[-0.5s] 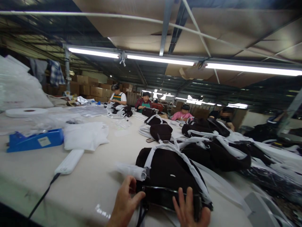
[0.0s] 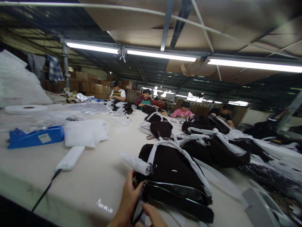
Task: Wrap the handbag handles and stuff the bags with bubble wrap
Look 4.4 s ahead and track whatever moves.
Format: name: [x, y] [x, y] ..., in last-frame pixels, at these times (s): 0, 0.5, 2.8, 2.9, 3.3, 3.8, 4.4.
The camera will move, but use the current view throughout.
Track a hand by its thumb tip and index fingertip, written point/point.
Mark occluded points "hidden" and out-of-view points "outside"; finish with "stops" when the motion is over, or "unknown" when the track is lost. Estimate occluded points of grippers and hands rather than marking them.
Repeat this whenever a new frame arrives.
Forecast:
black handbag with wrapped handles: [172, 178] [177, 177] [154, 155] [154, 151] [153, 152] [156, 149] [150, 149]
left hand: [142, 181]/[138, 172] [149, 175]/[145, 171] unknown

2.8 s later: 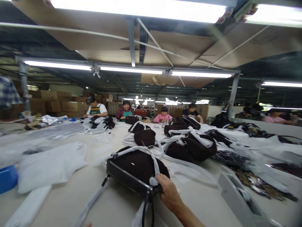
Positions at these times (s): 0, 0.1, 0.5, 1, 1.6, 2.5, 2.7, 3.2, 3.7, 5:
black handbag with wrapped handles: [137, 172] [135, 167] [136, 168] [138, 163] [131, 166] [136, 165] [136, 164] [134, 163] [132, 163] [131, 162]
right hand: [160, 190]/[153, 186] [156, 180]/[152, 174] [149, 170]/[148, 167] [147, 167]/[146, 163] [152, 183]/[145, 174] [173, 170]/[174, 176] [176, 165]/[173, 168] [172, 162]/[173, 159] [171, 166]/[167, 159] unknown

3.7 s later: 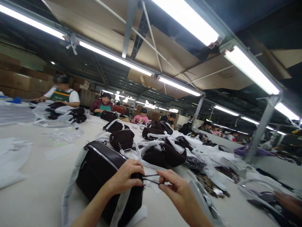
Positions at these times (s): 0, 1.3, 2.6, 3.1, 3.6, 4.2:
black handbag with wrapped handles: [108, 180] [105, 178] [99, 177] [101, 175] stops
small white protective sleeve: hidden hidden [170, 179] [169, 183] [172, 186] [163, 183]
left hand: [143, 184]/[146, 179] [140, 172]/[142, 178] [150, 178]/[152, 186] [151, 180]/[155, 185] [150, 182]/[153, 191] [149, 182]/[151, 193]

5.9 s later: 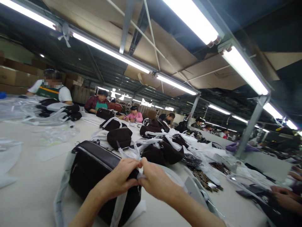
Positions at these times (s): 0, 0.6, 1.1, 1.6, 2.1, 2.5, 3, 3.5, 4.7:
black handbag with wrapped handles: [103, 180] [101, 181] [96, 190] [112, 181] [111, 188] [112, 192] [116, 197] stops
small white protective sleeve: [141, 175] [149, 197] [132, 210] [114, 217] [67, 216] [70, 212] [58, 206] [57, 202] outside
left hand: [135, 182]/[143, 169] [133, 186]/[140, 190] [132, 206]/[133, 208] [114, 207]/[121, 216] [92, 202]/[93, 205] [93, 198]/[93, 188] [77, 211]/[77, 207] [74, 208]/[75, 205] [73, 219]/[74, 219]
right hand: [145, 180]/[140, 171] [146, 171]/[135, 163] [98, 175]/[84, 187] [118, 165]/[118, 167] [100, 209]/[91, 186] [93, 206]/[91, 195] [83, 210]/[85, 200] [82, 205]/[81, 204] [78, 208]/[74, 216]

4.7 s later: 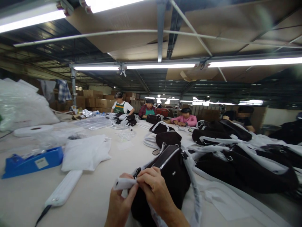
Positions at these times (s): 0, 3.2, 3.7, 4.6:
small white protective sleeve: [125, 183] [144, 180] [141, 179] [140, 182]
left hand: [136, 184]/[137, 185] [143, 180]/[142, 191] [138, 183]/[143, 192] [140, 189]/[143, 193]
right hand: [139, 181]/[137, 183] outside [147, 179]/[145, 188] [143, 183]/[147, 173]

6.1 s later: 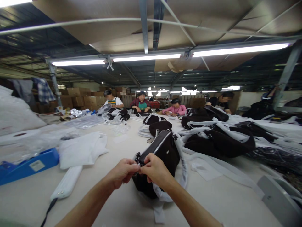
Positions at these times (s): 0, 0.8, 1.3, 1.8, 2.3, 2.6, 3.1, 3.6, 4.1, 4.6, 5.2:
black handbag with wrapped handles: [158, 164] [156, 163] [153, 163] [154, 163] [155, 162] [156, 162] [153, 162] [150, 162] [150, 164] [151, 164] [154, 163]
small white protective sleeve: [138, 166] [137, 163] [134, 160] [134, 162] [133, 163] [136, 163] [135, 170] [133, 171] [133, 173] [137, 171] [137, 170]
left hand: [143, 168]/[135, 169] [140, 165]/[131, 164] [139, 163]/[134, 164] [135, 162]/[135, 164] [134, 162]/[134, 164] [136, 163]/[138, 163] [139, 166]/[137, 172] [138, 167]/[136, 174] [136, 169]/[137, 172] [135, 175]/[136, 173] [135, 173]/[136, 173]
right hand: [142, 172]/[144, 163] [143, 171]/[141, 169] [137, 173]/[134, 172] [136, 160]/[133, 160] [137, 160]/[136, 161] [140, 160]/[137, 161] [140, 165]/[137, 166] [137, 166]/[136, 168] [147, 166]/[134, 166] [136, 161]/[131, 169] [134, 164]/[136, 166]

